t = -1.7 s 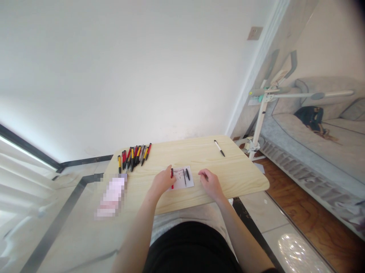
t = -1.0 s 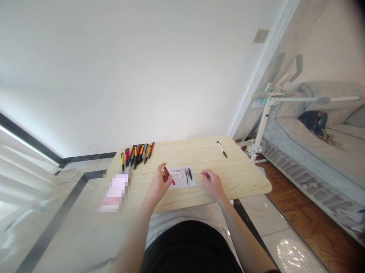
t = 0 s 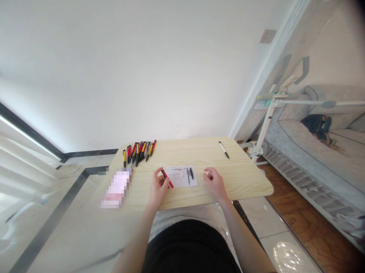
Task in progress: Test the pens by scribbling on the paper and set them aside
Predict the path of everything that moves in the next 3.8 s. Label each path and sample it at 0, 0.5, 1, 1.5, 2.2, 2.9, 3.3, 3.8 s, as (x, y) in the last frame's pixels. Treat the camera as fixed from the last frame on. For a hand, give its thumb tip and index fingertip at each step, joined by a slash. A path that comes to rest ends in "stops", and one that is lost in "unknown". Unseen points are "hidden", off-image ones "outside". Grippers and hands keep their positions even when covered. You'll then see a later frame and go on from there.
red pen barrel: (167, 178) (168, 179) (164, 176) (155, 174) (154, 173) (165, 178) stops
left hand: (169, 178)/(163, 169) (169, 178)/(163, 169) (166, 176)/(157, 168) (156, 174)/(151, 169) (155, 173)/(151, 169) (169, 178)/(160, 169) (168, 179)/(161, 167) (168, 179)/(161, 171)

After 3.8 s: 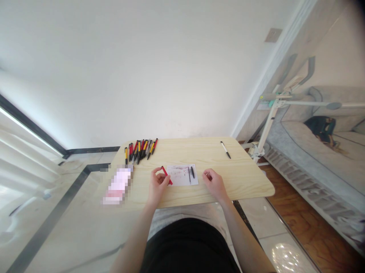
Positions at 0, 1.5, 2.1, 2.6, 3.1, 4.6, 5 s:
right hand: (205, 176)/(203, 176) (205, 176)/(203, 177) (202, 176)/(200, 177) (184, 174)/(182, 173) (183, 175)/(182, 175) (182, 185)/(182, 184) (184, 183)/(183, 182)

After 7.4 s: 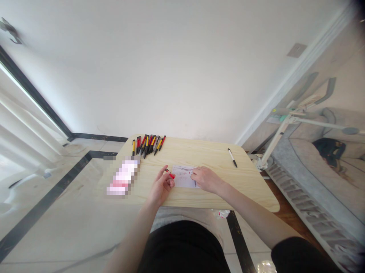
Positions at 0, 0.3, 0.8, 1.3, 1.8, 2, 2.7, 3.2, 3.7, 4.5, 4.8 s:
thin pen refill: (195, 180) hidden hidden hidden (193, 166) (204, 157) (205, 181) (205, 184) (204, 185) (213, 188) (210, 188)
right hand: (197, 180)/(195, 180) (194, 181)/(193, 182) (191, 181)/(192, 182) (191, 181)/(192, 183) (194, 167)/(193, 167) (206, 160)/(203, 159) (206, 181)/(203, 182) (206, 185)/(205, 185) (206, 186)/(205, 186) (212, 189)/(211, 189) (214, 187)/(215, 186)

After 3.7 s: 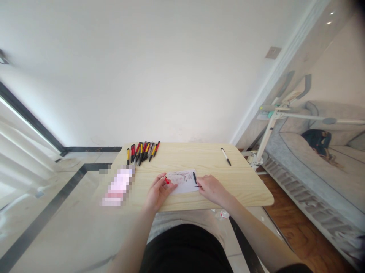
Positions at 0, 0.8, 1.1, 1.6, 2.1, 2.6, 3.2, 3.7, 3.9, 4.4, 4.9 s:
thin pen refill: (200, 187) (207, 189) (205, 189) (187, 188) (175, 186) (174, 186) (174, 187) (177, 189) (179, 192) stops
right hand: (202, 187)/(200, 188) (207, 189)/(206, 190) (209, 188)/(209, 186) (191, 190)/(190, 189) (178, 190)/(177, 189) (178, 190)/(177, 189) (178, 191)/(176, 190) (180, 195)/(179, 194) (183, 197)/(182, 196) (187, 194)/(185, 193) (185, 197)/(184, 196)

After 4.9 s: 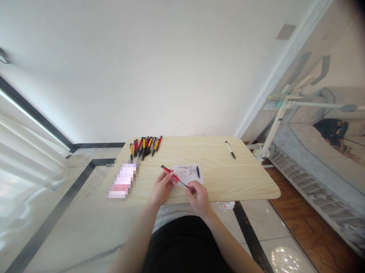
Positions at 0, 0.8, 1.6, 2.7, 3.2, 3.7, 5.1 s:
thin pen refill: (184, 184) (187, 185) (186, 186) (181, 178) (178, 176) stops
left hand: (171, 174)/(173, 172) (176, 177)/(178, 176) (181, 180)/(181, 181) (175, 174)/(179, 175) (172, 172)/(175, 177) stops
right hand: (188, 190)/(186, 190) (188, 188)/(186, 191) (187, 189)/(185, 191) (181, 180)/(177, 179) (178, 181)/(176, 177) (195, 170)/(193, 168) (190, 172)/(190, 169)

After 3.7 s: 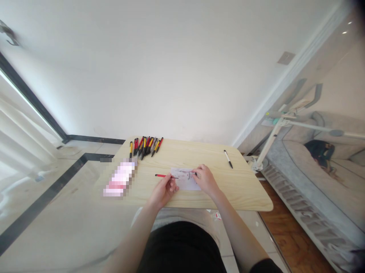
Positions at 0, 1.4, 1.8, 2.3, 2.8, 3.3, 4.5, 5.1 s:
right hand: (193, 175)/(192, 172) (189, 177)/(189, 173) (189, 178)/(189, 173) (190, 178)/(190, 174) (196, 175)/(195, 171) (200, 176)/(200, 174) (200, 177)/(200, 176) (195, 179)/(194, 178)

